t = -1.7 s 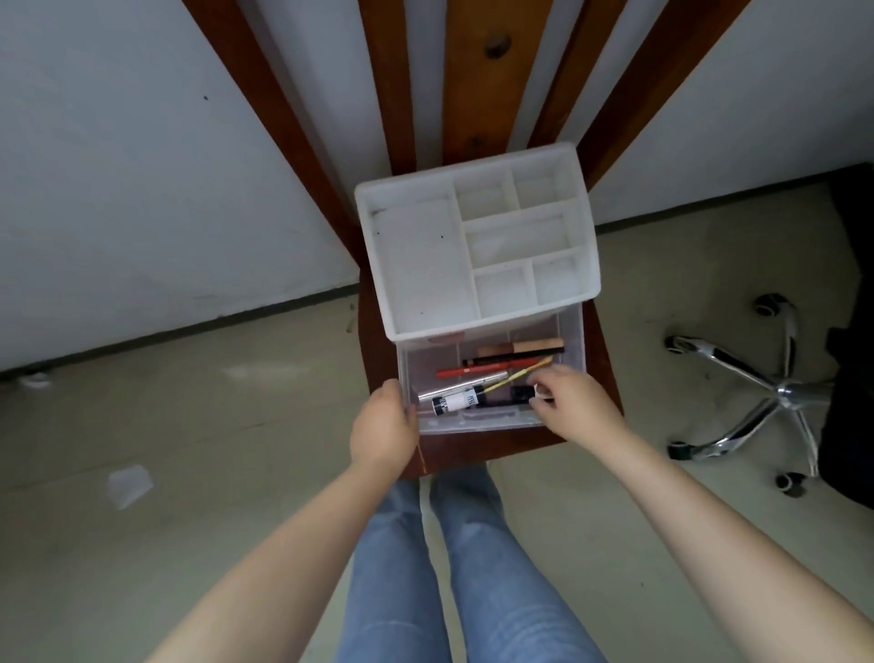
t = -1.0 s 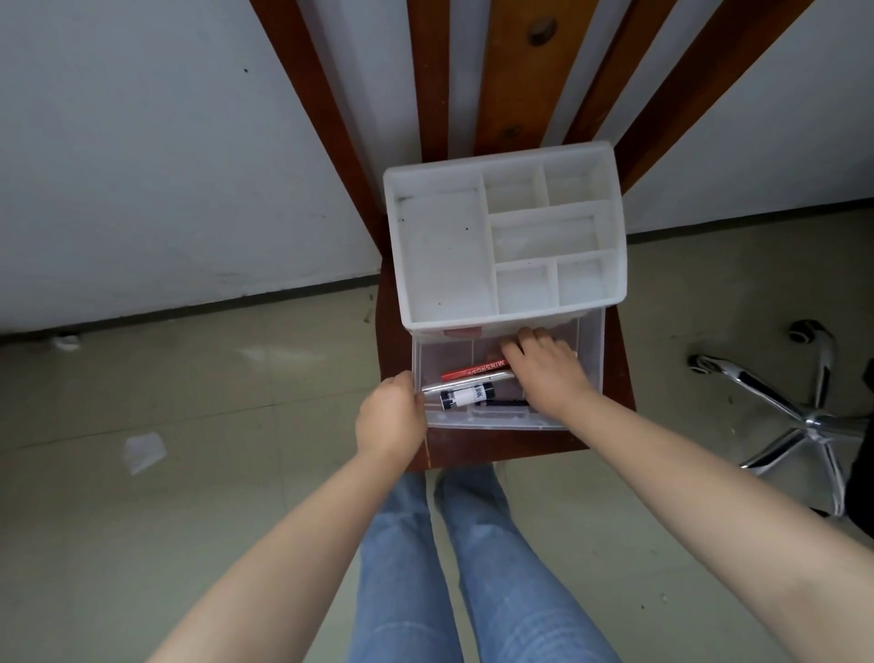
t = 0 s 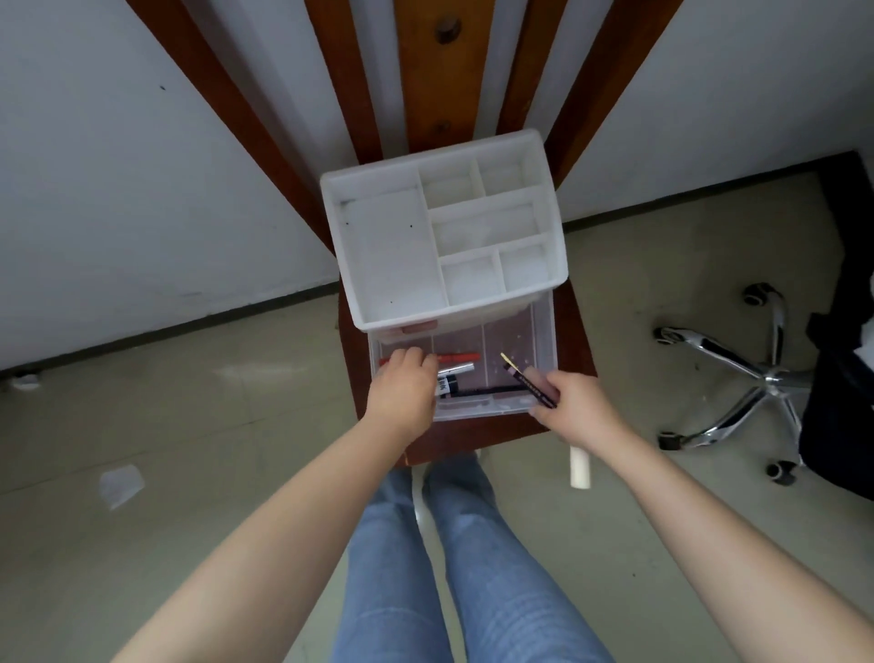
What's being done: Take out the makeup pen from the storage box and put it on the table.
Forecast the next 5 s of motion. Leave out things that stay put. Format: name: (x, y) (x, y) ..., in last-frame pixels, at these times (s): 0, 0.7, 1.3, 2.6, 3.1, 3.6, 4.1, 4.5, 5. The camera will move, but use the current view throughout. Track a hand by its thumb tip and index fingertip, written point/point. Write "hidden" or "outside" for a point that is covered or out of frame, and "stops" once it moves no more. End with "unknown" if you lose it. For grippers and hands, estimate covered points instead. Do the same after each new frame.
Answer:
bunch of black, pink and yellow makeup pens: (549, 402) (537, 421) (534, 426) (532, 428) (532, 427) (531, 428) (530, 430) (525, 436) (475, 389)
bunch of red, silver and white makeup pens: (437, 373) (448, 370) (438, 378) (444, 376) (452, 373) (446, 378) (419, 475) (428, 476) (435, 478)
left hand: (426, 386)/(430, 357) (428, 372)/(435, 350) (422, 374)/(421, 356) (425, 375)/(435, 356) (426, 370)/(434, 353) (426, 375)/(433, 358) (376, 501)/(392, 473) (389, 467)/(406, 470) (402, 454)/(416, 464)
right hand: (530, 406)/(548, 406) (526, 415)/(531, 413) (525, 422)/(529, 419) (525, 426)/(527, 421) (524, 427)/(527, 421) (524, 430)/(526, 420) (527, 437)/(531, 431) (528, 438)/(525, 433) (500, 384)/(482, 380)

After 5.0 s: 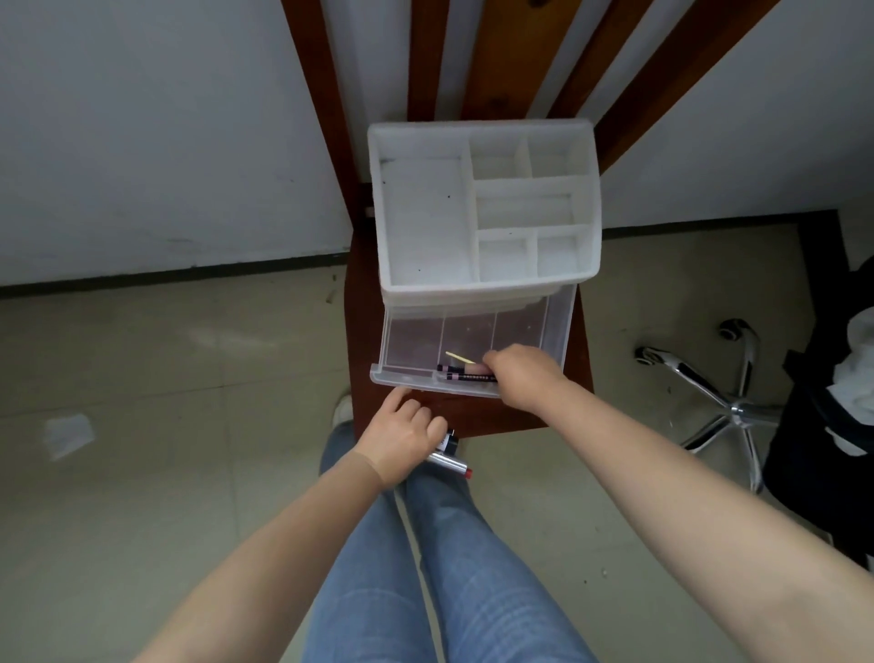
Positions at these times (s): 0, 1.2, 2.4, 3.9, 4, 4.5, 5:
clear plastic drawer: (474, 344) (473, 339) (468, 331) (482, 303) stops
bunch of black, pink and yellow makeup pens: (485, 373) (527, 420) (547, 394) outside outside hidden hidden
bunch of red, silver and white makeup pens: (440, 455) (424, 425) (446, 424) outside outside hidden hidden
thin black makeup pencil: (481, 369) (518, 428) (538, 396) hidden hidden hidden hidden
left hand: (405, 429)/(418, 439) (375, 418)/(398, 416) (392, 414)/(415, 416) (753, 606)/(847, 660) outside unknown
right hand: (510, 371)/(491, 366) (536, 423)/(528, 406) (560, 394)/(552, 354) outside outside unknown

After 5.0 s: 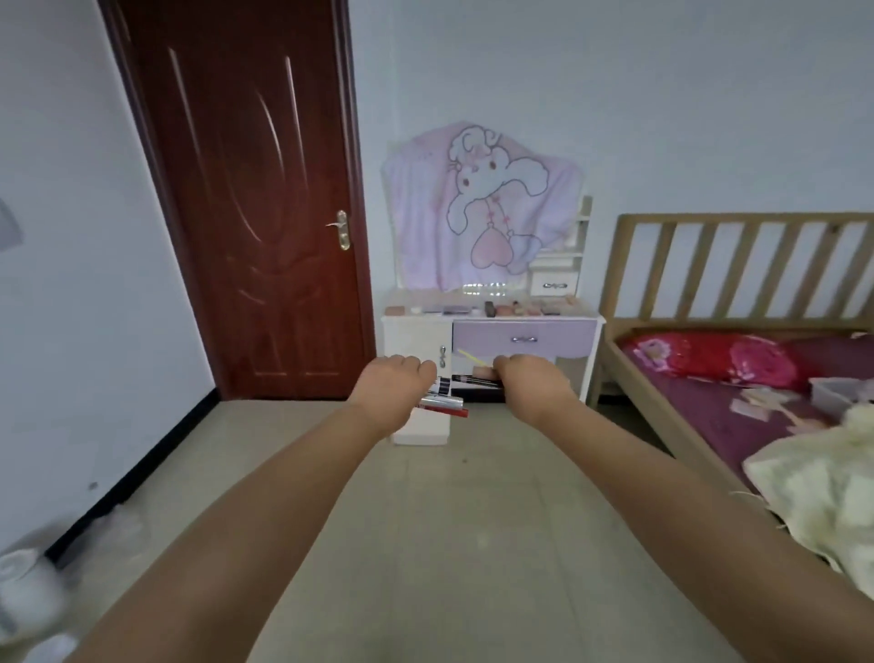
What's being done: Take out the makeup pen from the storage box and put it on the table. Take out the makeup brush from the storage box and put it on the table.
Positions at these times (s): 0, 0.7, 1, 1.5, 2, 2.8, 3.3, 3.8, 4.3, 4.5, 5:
bunch of black, pink and yellow makeup pens: (488, 376) (513, 248) (507, 242) (508, 260) (496, 283) (499, 280) hidden hidden hidden hidden hidden
bunch of red, silver and white makeup pens: (437, 399) (483, 253) (478, 246) (481, 264) (482, 291) (483, 288) hidden hidden hidden hidden hidden
thin black makeup pencil: hidden hidden hidden (507, 262) (497, 282) (498, 275) hidden hidden hidden hidden hidden
left hand: (383, 417)/(407, 393) (461, 250)/(470, 245) (463, 245)/(468, 241) (473, 267)/(474, 265) (474, 298)/(473, 297) (461, 292)/(452, 288) (409, 318)/(393, 316) (427, 487)/(421, 511) unknown
right hand: (520, 379)/(507, 373) (525, 255)/(523, 254) (517, 250)/(515, 250) (516, 267)/(514, 270) (499, 292)/(497, 294) (475, 284)/(472, 284) (403, 297)/(392, 295) (348, 440)/(318, 451) unknown

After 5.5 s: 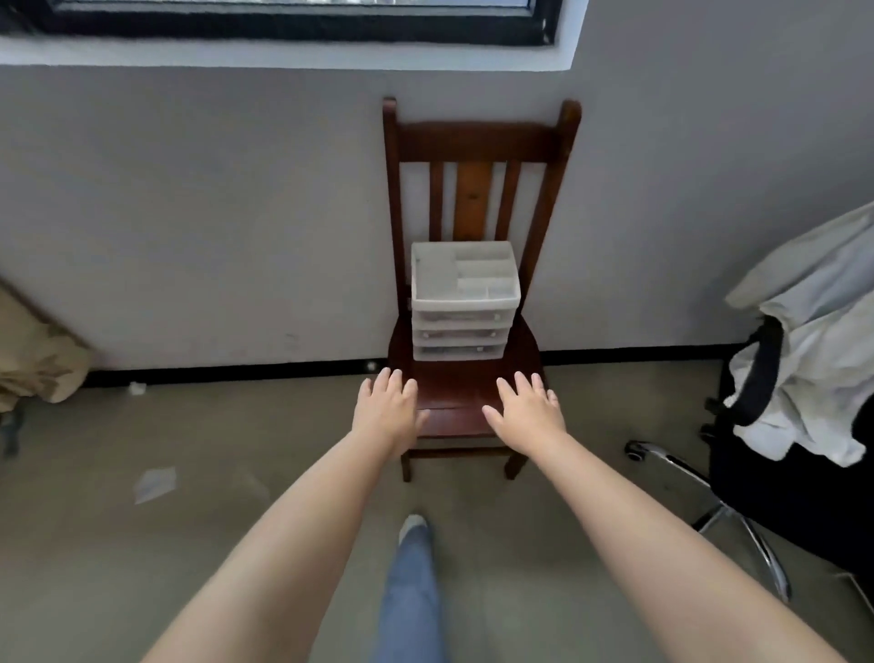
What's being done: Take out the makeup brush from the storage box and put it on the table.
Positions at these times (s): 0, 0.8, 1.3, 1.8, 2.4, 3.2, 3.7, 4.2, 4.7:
clear plastic drawer: (460, 335) (460, 335) (457, 336) (466, 358) (461, 350) stops
bunch of blue, gold and pink makeup tools: hidden hidden hidden (468, 356) (467, 359) (465, 368) (522, 340) (508, 384) (486, 390)
bunch of yellow and black makeup brushes: hidden hidden hidden (441, 328) (441, 328) (441, 328) (441, 328) (471, 338) (467, 340)
left hand: (428, 406)/(410, 373) (414, 349)/(416, 318) (405, 346)/(414, 318) (413, 346)/(419, 317) (408, 386)/(420, 379) (406, 389)/(420, 378) (439, 365)/(436, 349) (443, 376)/(458, 352) (458, 366)/(462, 360)
right hand: (484, 404)/(500, 375) (462, 333)/(464, 329) (464, 330)/(464, 331) (468, 370)/(468, 375) (462, 370)/(443, 349) (470, 366)/(461, 358) (502, 345)/(505, 328) (491, 386)/(499, 381) (486, 394)/(489, 386)

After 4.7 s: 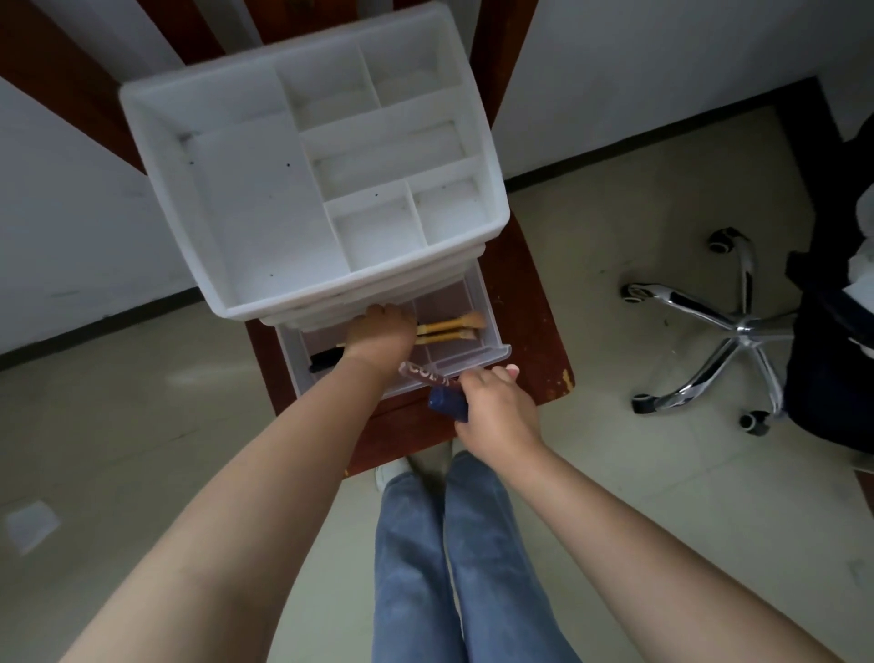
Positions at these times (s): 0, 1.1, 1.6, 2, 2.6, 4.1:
clear plastic drawer: (392, 347) (375, 299) hidden hidden hidden hidden
bunch of blue, gold and pink makeup tools: (457, 392) (509, 338) outside hidden hidden hidden
bunch of yellow and black makeup brushes: (399, 342) (278, 397) hidden hidden hidden hidden
left hand: (389, 337)/(393, 314) (306, 366)/(291, 344) outside unknown
right hand: (461, 411)/(461, 386) (527, 358)/(513, 330) outside unknown

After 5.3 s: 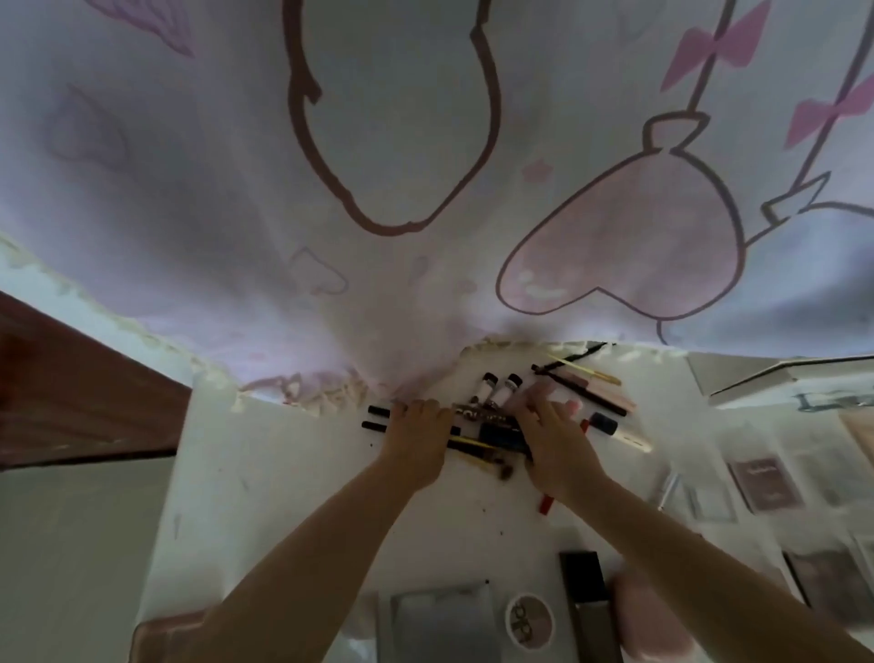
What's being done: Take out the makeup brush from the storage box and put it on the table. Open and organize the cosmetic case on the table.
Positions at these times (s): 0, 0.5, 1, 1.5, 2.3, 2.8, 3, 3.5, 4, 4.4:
pink eyeshadow palette: (171, 638) (171, 638) (171, 638) outside outside outside (167, 661) (181, 655) (175, 660) outside
small white cosmetic bottle: hidden hidden (257, 647) (257, 647) (257, 647) (257, 647) (257, 647) (257, 647) (255, 650) outside
left hand: (432, 436)/(441, 409) (408, 443)/(414, 403) (278, 543)/(290, 492) outside/(160, 594) outside/(157, 587) outside/(167, 608) outside/(171, 616) outside/(174, 612) outside/(158, 613) outside/(161, 581)
right hand: (526, 444)/(508, 396) (523, 469)/(522, 416) (396, 561)/(399, 517) outside/(227, 603) outside/(174, 625) (194, 569)/(202, 549) (211, 549)/(225, 517) (233, 564)/(252, 535) (252, 578)/(308, 531) (238, 583)/(265, 562)

